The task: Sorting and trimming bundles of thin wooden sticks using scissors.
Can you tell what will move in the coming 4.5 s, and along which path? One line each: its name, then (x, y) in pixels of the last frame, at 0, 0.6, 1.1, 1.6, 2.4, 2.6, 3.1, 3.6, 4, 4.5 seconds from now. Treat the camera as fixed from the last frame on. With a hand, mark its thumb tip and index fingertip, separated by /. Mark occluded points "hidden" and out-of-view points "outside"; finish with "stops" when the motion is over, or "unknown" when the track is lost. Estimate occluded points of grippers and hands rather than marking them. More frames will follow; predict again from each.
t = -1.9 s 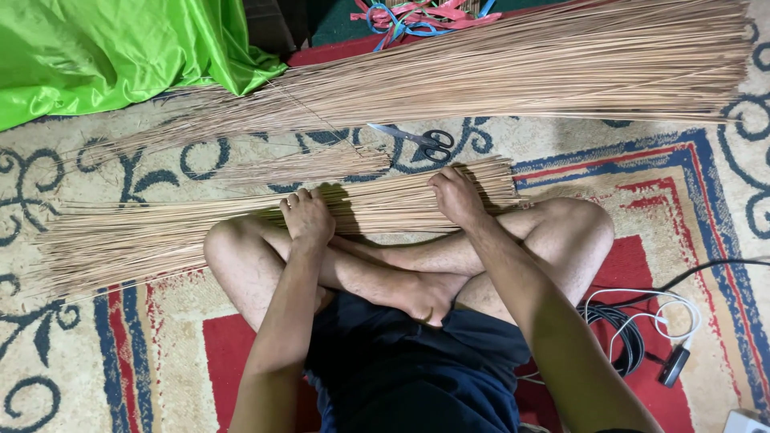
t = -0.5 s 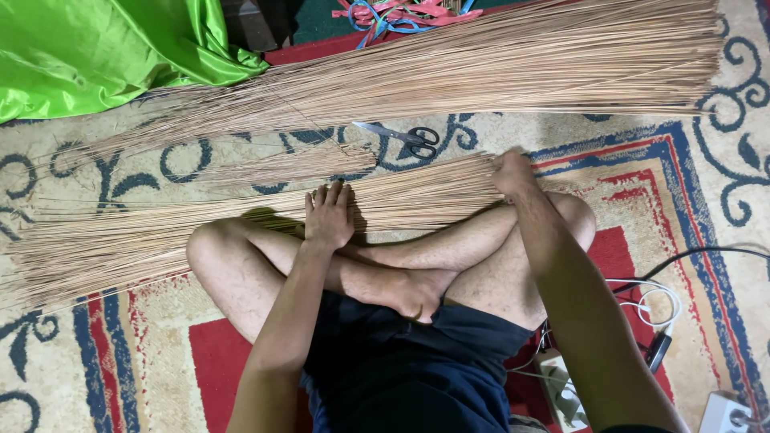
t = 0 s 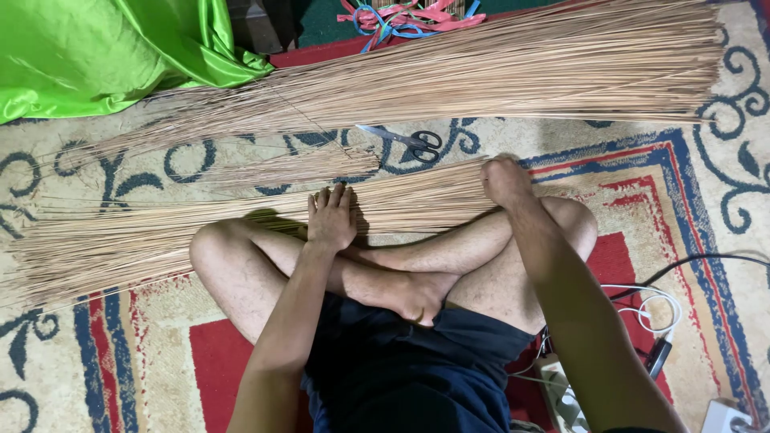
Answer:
short thin stick offcut: (302, 114) (302, 114) (302, 114) (302, 114) (302, 114) (302, 114) (302, 114) (302, 114) (302, 114) (331, 95)
left hand: (356, 213)/(348, 191) (355, 213)/(347, 191) (355, 214)/(347, 192) (355, 214)/(347, 192) (354, 212)/(345, 194) (354, 211)/(345, 191) (355, 209)/(344, 189) (359, 209)/(347, 188) (313, 191)/(301, 171) (309, 179)/(304, 163)
right hand: (487, 180)/(480, 183) (483, 179)/(482, 182) (508, 160)/(503, 156) (483, 163)/(481, 167) (486, 168)/(486, 169) (498, 157)/(495, 154) (483, 144)/(484, 156) (412, 153)/(416, 138) (335, 159)/(325, 150) (372, 154)/(359, 142)

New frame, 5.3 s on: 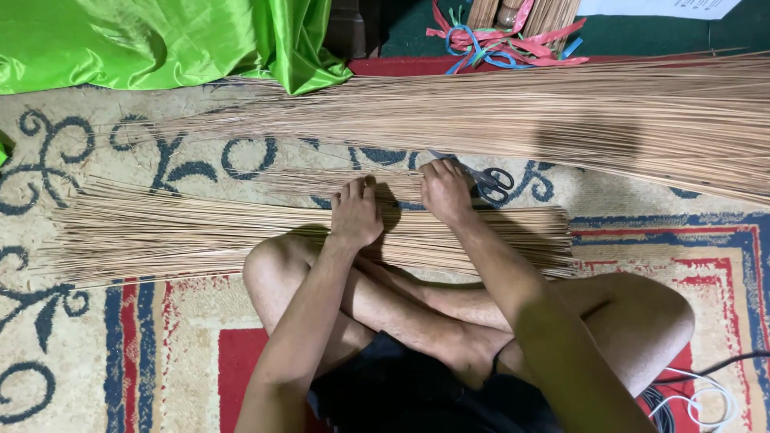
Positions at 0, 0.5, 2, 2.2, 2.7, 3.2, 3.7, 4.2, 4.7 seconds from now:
long thin wooden stick: hidden hidden hidden hidden hidden (494, 179) (491, 204) (442, 207) (373, 216)
left hand: (379, 209)/(371, 186) (377, 186)/(373, 170) (379, 186)/(374, 172) (379, 185)/(373, 171) (380, 185)/(373, 169) (410, 205)/(428, 174) (354, 197)/(350, 192) (396, 210)/(391, 208) (447, 226)/(449, 223)
right hand: (424, 183)/(422, 173) (414, 162)/(414, 154) (442, 152)/(445, 153) (441, 150)/(445, 153) (445, 152)/(450, 152) (438, 186)/(439, 182) (525, 209)/(521, 204) (513, 221)/(509, 217) (478, 228)/(475, 224)

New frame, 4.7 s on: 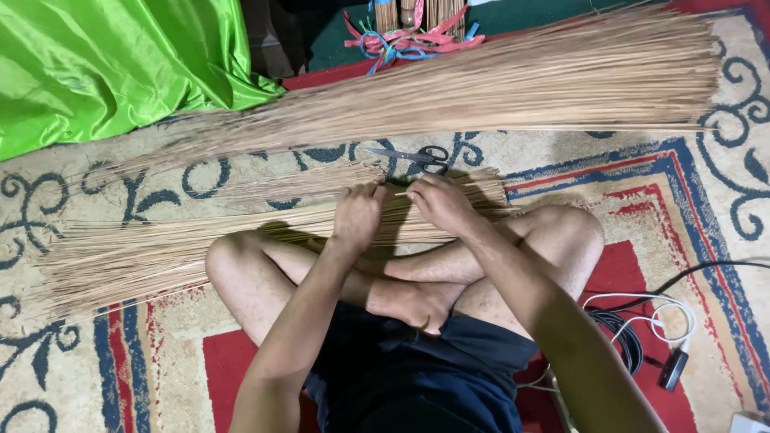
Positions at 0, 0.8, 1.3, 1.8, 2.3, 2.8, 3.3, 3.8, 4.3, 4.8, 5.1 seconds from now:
long thin wooden stick: (313, 204) (300, 206) (299, 208) (298, 210) (297, 210) (299, 206) (303, 204) (302, 204) (306, 200) (327, 199) (348, 196)
left hand: (379, 200)/(382, 198) (348, 204)/(353, 200) (346, 205)/(349, 203) (348, 208)/(349, 206) (347, 208)/(348, 205) (340, 202)/(344, 198) (338, 202)/(343, 198) (337, 200)/(343, 198) (333, 198)/(333, 198) (348, 199)/(350, 200) (381, 204)/(384, 206)
right hand: (411, 198)/(409, 195) (495, 178)/(491, 176) (495, 183)/(489, 178) (492, 193)/(487, 187) (494, 191)/(489, 191) (497, 154)/(507, 146) (495, 154)/(515, 144) (499, 155)/(507, 146) (509, 156)/(524, 145) (524, 155)/(559, 151) (422, 197)/(415, 183)

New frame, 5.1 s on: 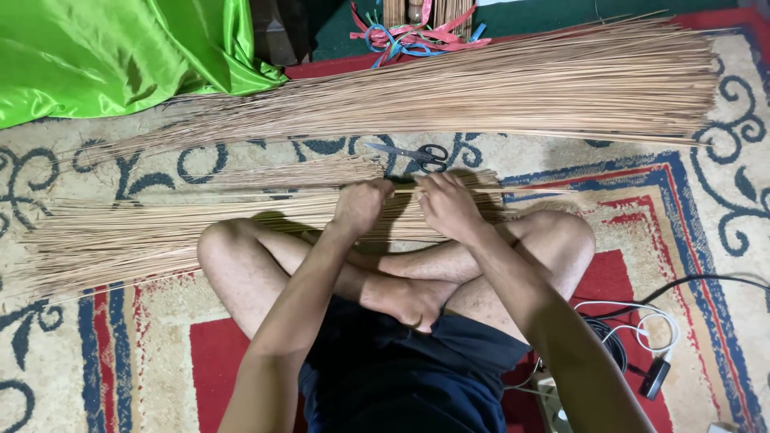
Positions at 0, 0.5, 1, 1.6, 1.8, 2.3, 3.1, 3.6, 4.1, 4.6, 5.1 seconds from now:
black-handled scissors: (414, 154) (414, 154) (414, 154) (414, 154) (414, 154) (414, 154) (414, 154) (414, 154) (414, 154) (415, 155) (393, 151)
long thin wooden stick: (349, 190) (423, 184) (440, 194) (495, 200) (510, 205) (563, 196) (531, 214) (524, 209) (507, 203) (497, 205) (495, 207)
left hand: (381, 200)/(384, 203) (341, 196)/(346, 195) (386, 202)/(396, 199) (381, 216)/(386, 206) (396, 209)/(401, 205) (362, 203)/(365, 205) (338, 186)/(339, 174) (364, 185)/(369, 172) (353, 192)/(356, 183) (358, 190)/(361, 181) (361, 187)/(366, 178)
right hand: (422, 196)/(416, 181) (464, 188)/(461, 185) (420, 199)/(419, 198) (434, 205)/(434, 206) (425, 205)/(426, 208) (480, 205)/(477, 204) (399, 198)/(399, 203) (384, 192)/(380, 199) (436, 163)/(441, 154) (435, 171)/(445, 160) (405, 176)/(420, 159)

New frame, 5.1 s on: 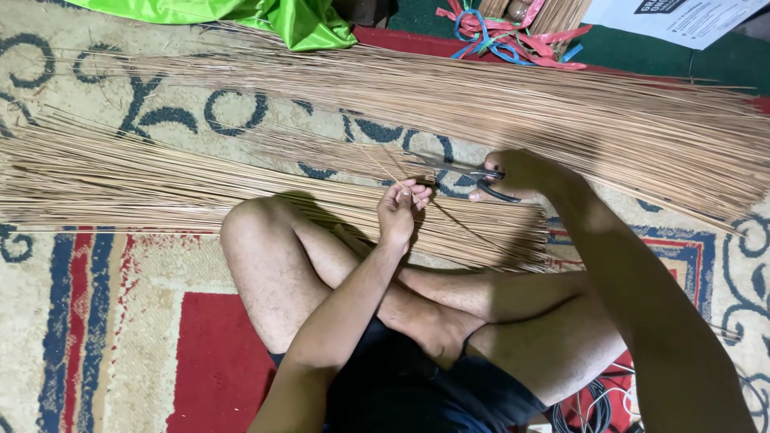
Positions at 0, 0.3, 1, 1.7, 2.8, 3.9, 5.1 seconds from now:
black-handled scissors: (467, 171) (454, 172) (437, 170) (436, 168) (436, 169) (431, 168) (429, 167)
long thin wooden stick: (547, 255) (545, 255) (528, 259) stops
right hand: (473, 203)/(489, 184) (471, 199)/(490, 181) (461, 188)/(479, 173) (459, 189)/(475, 171) (459, 190)/(473, 165) (455, 186)/(471, 171) (455, 183)/(467, 168)

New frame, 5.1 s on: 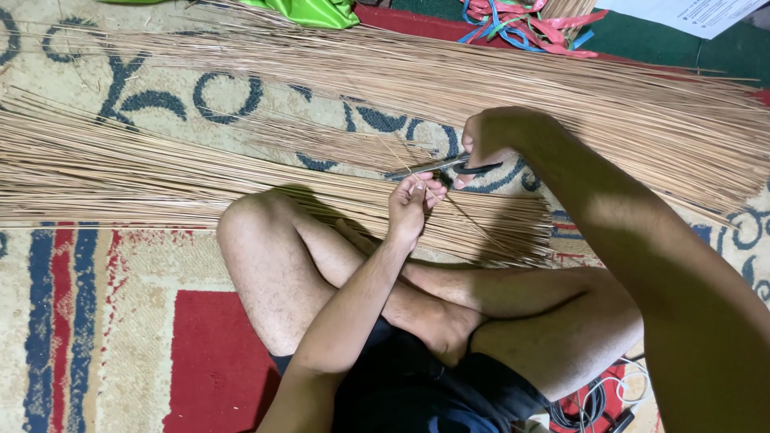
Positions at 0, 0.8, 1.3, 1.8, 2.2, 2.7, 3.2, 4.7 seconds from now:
black-handled scissors: (439, 164) (441, 164) (437, 161) (466, 148) (474, 148) (485, 154) stops
long thin wooden stick: (535, 256) (537, 257) (536, 254) (548, 253) (559, 261) (567, 255) (534, 213) (362, 186)
left hand: (420, 183)/(430, 173) (420, 183)/(431, 174) (419, 186)/(429, 178) (412, 185)/(421, 177) (407, 187)/(415, 181) (370, 160)/(376, 154) (352, 142)/(295, 124) (364, 202)/(373, 181)
right hand: (466, 181)/(478, 164) (465, 182)/(479, 160) (456, 176)/(460, 157) (491, 169)/(494, 156) (496, 163)/(495, 152) (480, 216)/(469, 216) (481, 200)/(478, 199) (494, 223)/(490, 210)

